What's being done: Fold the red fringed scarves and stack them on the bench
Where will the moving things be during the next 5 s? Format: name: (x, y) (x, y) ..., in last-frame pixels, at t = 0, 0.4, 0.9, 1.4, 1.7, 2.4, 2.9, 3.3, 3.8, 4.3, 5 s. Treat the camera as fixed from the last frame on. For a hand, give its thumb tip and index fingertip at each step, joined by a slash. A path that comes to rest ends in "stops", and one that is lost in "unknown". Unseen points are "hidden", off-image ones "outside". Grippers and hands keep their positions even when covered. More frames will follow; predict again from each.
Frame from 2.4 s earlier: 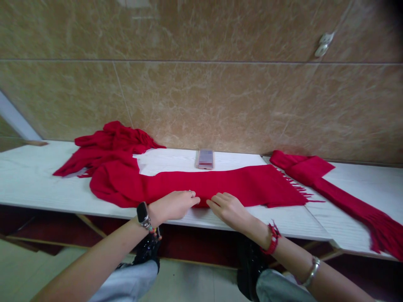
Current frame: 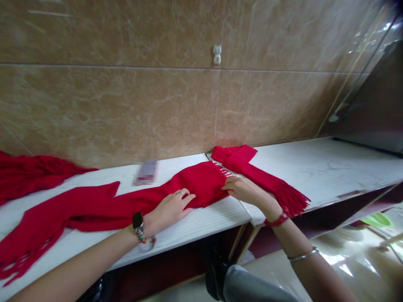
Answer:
red fringed scarf: (139, 204) (133, 209) (155, 204) (124, 216) (125, 215) (120, 216) (127, 214) (123, 215) (130, 215) (134, 214) (133, 212)
left hand: (191, 207)/(195, 196) (172, 211)/(184, 204) (138, 211)/(147, 196) unknown
right hand: (229, 189)/(221, 191) (202, 181)/(199, 176) (197, 188)/(194, 183) (129, 221)/(127, 203) (128, 222)/(125, 204) (130, 222)/(123, 205) (133, 215)/(132, 218) (133, 225)/(129, 226) (177, 213)/(176, 216) (180, 212)/(177, 216) (182, 212)/(178, 216)

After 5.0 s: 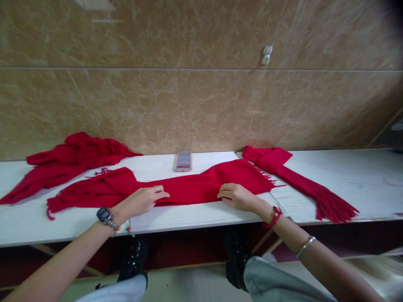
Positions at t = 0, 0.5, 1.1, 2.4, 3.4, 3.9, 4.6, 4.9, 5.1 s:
red fringed scarf: (180, 190) (184, 189) (183, 184) (184, 183) (180, 183) (180, 181) (172, 186) stops
left hand: (153, 199)/(169, 198) (177, 202)/(179, 202) (196, 203)/(203, 193) (195, 204)/(205, 197) (200, 207)/(205, 196) (195, 201)/(201, 192) (121, 196)/(138, 184) (135, 199)/(143, 202) (136, 194)/(140, 196)
right hand: (221, 197)/(217, 200) (217, 197)/(213, 198) (214, 195)/(210, 180) (239, 166)/(237, 159) (230, 181)/(223, 173) (211, 183)/(206, 173) (151, 213)/(149, 197) (160, 210)/(154, 199) (170, 202)/(159, 200)

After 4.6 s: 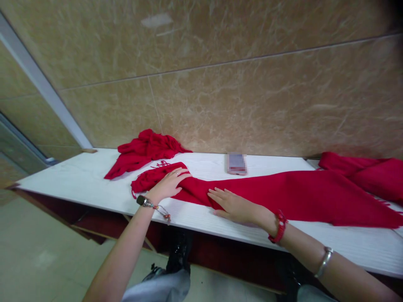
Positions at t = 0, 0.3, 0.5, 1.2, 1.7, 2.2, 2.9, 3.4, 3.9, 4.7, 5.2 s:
left hand: (181, 187)/(194, 178) (193, 192)/(200, 197) (194, 188)/(198, 191) (196, 197)/(203, 198) (189, 194)/(193, 197) (159, 170)/(166, 170) (139, 170)/(143, 169) (139, 187)/(149, 180) (123, 177)/(131, 177) (131, 188)/(134, 187) (115, 189)/(124, 178)
right hand: (211, 211)/(206, 194) (219, 210)/(210, 197) (229, 204)/(216, 199) (234, 209)/(219, 205) (233, 216)/(218, 210) stops

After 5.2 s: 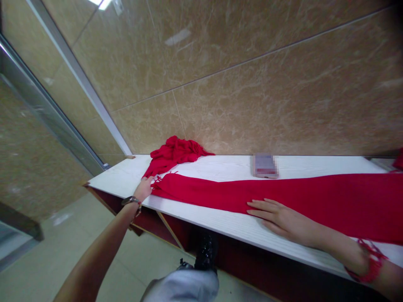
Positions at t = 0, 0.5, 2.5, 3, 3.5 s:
left hand: (150, 187)/(156, 178) (164, 162)/(169, 158) (172, 168)/(174, 162) (192, 174)/(195, 172) (189, 170)/(192, 166)

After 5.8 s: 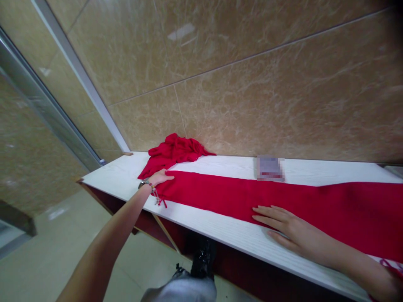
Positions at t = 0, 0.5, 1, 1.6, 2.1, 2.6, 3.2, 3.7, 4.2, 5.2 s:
left hand: (172, 174)/(169, 172) (168, 170)/(165, 160) (163, 192)/(170, 181) (156, 189)/(163, 174) (157, 184)/(157, 172) unknown
right hand: (267, 233)/(250, 219) (267, 234)/(250, 219) (266, 233)/(250, 219) (267, 234)/(251, 219) (266, 234)/(251, 219) (267, 234)/(251, 219) (267, 233)/(251, 219) (266, 233)/(250, 219) (267, 229)/(251, 215) (294, 229)/(280, 223)

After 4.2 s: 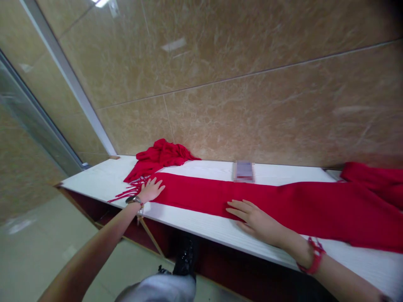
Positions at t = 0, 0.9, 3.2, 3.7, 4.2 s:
red fringed scarf: (236, 193) (237, 198) (249, 190) (244, 193) (240, 196)
left hand: (167, 186)/(168, 181) (212, 207)/(222, 207) (165, 150)/(170, 142) (169, 160)/(174, 160) (146, 177)/(154, 177)
right hand: (236, 222)/(225, 211) (256, 221)/(247, 217) (278, 217)/(256, 205) stops

